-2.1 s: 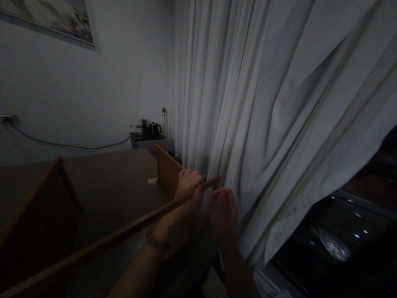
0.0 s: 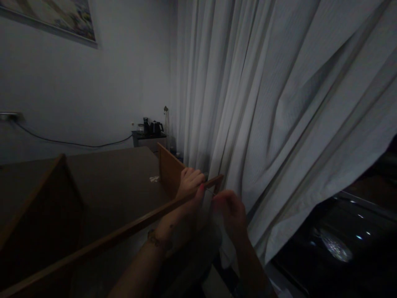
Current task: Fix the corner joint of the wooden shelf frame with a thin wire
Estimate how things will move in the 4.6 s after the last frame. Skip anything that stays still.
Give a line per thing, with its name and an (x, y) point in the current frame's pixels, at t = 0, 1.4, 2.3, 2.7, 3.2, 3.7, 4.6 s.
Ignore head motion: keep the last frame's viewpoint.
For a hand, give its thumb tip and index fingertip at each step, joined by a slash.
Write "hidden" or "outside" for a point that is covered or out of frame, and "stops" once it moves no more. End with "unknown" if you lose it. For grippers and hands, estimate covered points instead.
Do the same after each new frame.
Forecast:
right hand: (218, 195)/(214, 198) (218, 195)/(214, 200) (220, 199)/(218, 198) (221, 197)/(219, 198) (220, 199)/(214, 195) (215, 204)/(214, 205) (216, 201)/(216, 198)

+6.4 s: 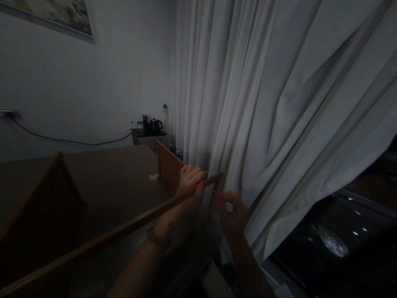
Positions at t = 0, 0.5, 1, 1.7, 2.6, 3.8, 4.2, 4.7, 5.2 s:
right hand: (219, 194)/(221, 207) (219, 196)/(211, 198) (222, 201)/(209, 198) (219, 200)/(211, 201) (213, 201)/(211, 200) (214, 195)/(210, 200) (214, 194)/(211, 201) (219, 192)/(212, 199) (222, 194)/(211, 197)

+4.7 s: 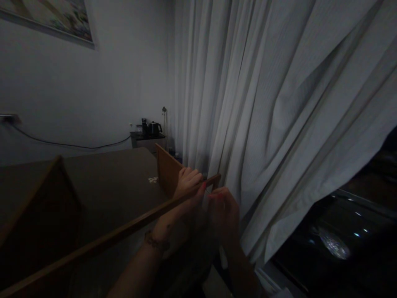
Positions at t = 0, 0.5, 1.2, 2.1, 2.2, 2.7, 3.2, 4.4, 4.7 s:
right hand: (217, 194)/(211, 200) (220, 195)/(209, 198) (216, 197)/(210, 196) (215, 198)/(217, 195) (215, 198)/(218, 198) (215, 194)/(219, 210) (217, 193)/(212, 198) (216, 202)/(211, 202) (214, 205)/(210, 202)

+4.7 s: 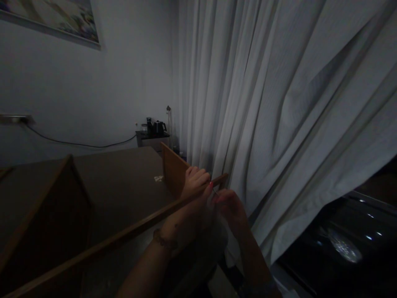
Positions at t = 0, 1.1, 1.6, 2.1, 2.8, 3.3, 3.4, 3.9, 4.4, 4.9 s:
right hand: (222, 206)/(218, 203) (218, 199)/(219, 206) (218, 199)/(219, 206) (226, 192)/(223, 193) (231, 190)/(223, 188) (229, 197)/(228, 200) (226, 199)/(227, 201) (224, 200)/(223, 211) (224, 198)/(217, 203) (221, 207)/(216, 202)

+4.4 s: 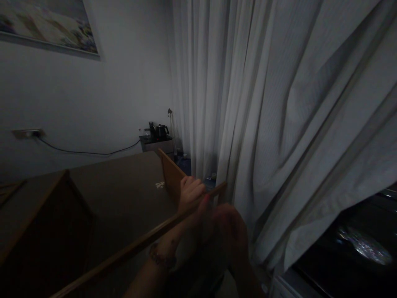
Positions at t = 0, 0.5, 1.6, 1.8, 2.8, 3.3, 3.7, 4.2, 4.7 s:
right hand: (221, 213)/(214, 218) (219, 222)/(213, 216) (223, 209)/(225, 223) (224, 209)/(226, 215) (222, 216)/(225, 212) (223, 213)/(227, 219) (222, 213)/(223, 227) (222, 211)/(222, 216) (224, 211)/(213, 212)

